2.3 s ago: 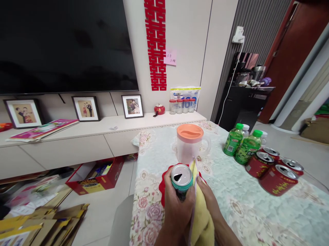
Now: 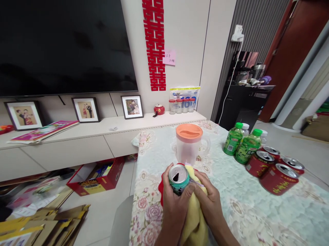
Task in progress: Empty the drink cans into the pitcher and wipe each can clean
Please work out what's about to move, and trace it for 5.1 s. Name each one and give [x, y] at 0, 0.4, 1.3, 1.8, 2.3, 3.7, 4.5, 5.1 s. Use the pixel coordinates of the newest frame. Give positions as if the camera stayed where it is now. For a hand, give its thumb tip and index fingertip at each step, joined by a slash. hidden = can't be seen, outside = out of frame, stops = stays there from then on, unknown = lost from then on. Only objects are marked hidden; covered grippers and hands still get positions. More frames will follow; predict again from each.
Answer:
green drink can: [178, 179] [184, 180] [183, 180] [181, 181] [176, 178] [177, 179] [166, 175] [179, 178]
yellow cloth: [194, 212] [197, 212] [196, 217] [196, 219] [194, 218] [196, 218] [193, 219] [194, 215]
left hand: [190, 181]/[172, 166] [190, 184]/[179, 168] [193, 184]/[179, 169] [192, 184]/[177, 168] [185, 178]/[172, 168] [189, 180]/[176, 168] [177, 172]/[163, 166] [187, 181]/[174, 167]
right hand: [192, 182]/[190, 172] [198, 178]/[194, 175] [199, 184]/[195, 175] [194, 179]/[190, 177] [192, 185]/[189, 182] [195, 179]/[191, 176] [183, 191]/[179, 188] [196, 179]/[192, 172]

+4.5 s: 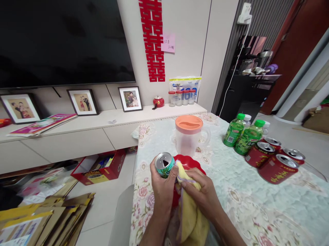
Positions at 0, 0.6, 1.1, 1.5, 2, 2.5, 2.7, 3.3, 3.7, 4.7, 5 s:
green drink can: [165, 165] [178, 169] [180, 169] [185, 173] [183, 175] [181, 171] [181, 171] [177, 171] [174, 170] [219, 203] [235, 203]
yellow cloth: [191, 206] [193, 203] [195, 204] [199, 205] [204, 206] [203, 205] [204, 206] [202, 203] [222, 203] [233, 221] [233, 221]
left hand: [176, 162]/[162, 157] [186, 171]/[174, 158] [194, 174]/[178, 157] [200, 182]/[187, 159] [199, 186]/[185, 159] [195, 177]/[180, 158] [195, 178]/[180, 158] [188, 175]/[173, 160] [185, 171]/[170, 158] [217, 204]/[199, 177] [231, 217]/[199, 176]
right hand: [182, 181]/[178, 178] [195, 169]/[191, 163] [197, 173]/[196, 161] [201, 166]/[198, 160] [200, 163]/[197, 165] [200, 162]/[188, 163] [199, 163]/[187, 163] [197, 165]/[188, 165] [229, 172]/[214, 168] [207, 213]/[206, 166] [220, 204]/[223, 162]

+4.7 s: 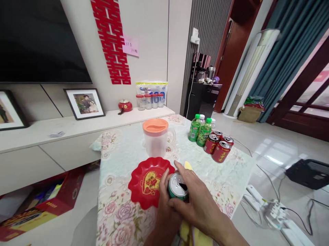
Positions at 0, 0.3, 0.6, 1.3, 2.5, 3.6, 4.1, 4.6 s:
green drink can: [178, 189] [186, 184] [223, 168] [237, 157] [234, 157] stops
yellow cloth: [195, 232] [195, 232] [195, 232] [195, 232] [195, 232] [196, 213] [192, 215] [194, 208]
left hand: [182, 191]/[168, 173] [192, 197]/[168, 173] [199, 225]/[188, 182] [196, 227]/[193, 186] [196, 228]/[193, 187] [207, 226]/[195, 186] [175, 224]/[179, 206] [148, 208]/[149, 195]
right hand: [174, 202]/[171, 162] [182, 190]/[183, 156] [218, 165]/[226, 142] [233, 152]/[243, 141] [229, 158]/[241, 147] [194, 188]/[192, 179] [193, 194]/[191, 186] [204, 189]/[202, 184]

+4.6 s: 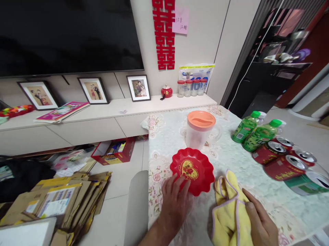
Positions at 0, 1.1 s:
yellow cloth: [231, 213] [230, 200]
left hand: [186, 191]/[188, 182] [172, 189]/[170, 172]
right hand: [246, 201]/[242, 193] [259, 192]/[253, 188]

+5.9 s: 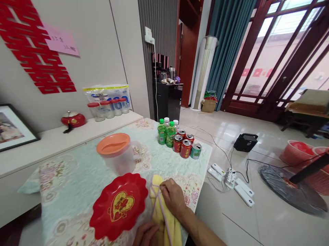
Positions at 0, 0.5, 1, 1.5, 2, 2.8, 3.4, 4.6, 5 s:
clear plastic pitcher: [119, 159] [119, 159] [119, 159] [119, 159] [119, 159] [119, 158] [120, 156] [120, 151] [117, 153]
orange pitcher lid: [114, 144] [114, 144] [114, 144] [114, 144] [110, 147] [114, 148] [115, 148] [143, 127] [156, 158]
right hand: [158, 188]/[160, 189] [169, 182]/[169, 182] [171, 182]/[171, 184] [148, 159]/[152, 159] [108, 149]/[112, 142] [109, 152]/[110, 145] [111, 150]/[109, 147] [137, 125]/[139, 124] [153, 151]/[151, 152]

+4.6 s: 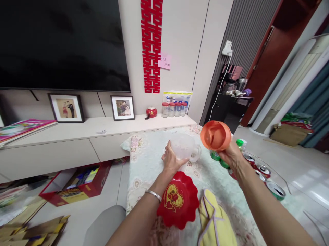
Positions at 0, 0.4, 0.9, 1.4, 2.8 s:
clear plastic pitcher: [182, 148] [181, 149] [177, 148] [160, 132] [191, 153]
orange pitcher lid: [215, 136] [211, 171] [205, 171] [181, 157] outside
left hand: [187, 160]/[170, 141] [184, 161]/[169, 138] [177, 151]/[174, 147] [163, 137]/[158, 133] [189, 160]/[184, 156]
right hand: [213, 132]/[210, 131] [210, 162]/[205, 163] [206, 164]/[200, 164] [181, 150]/[177, 151] outside/[178, 236]

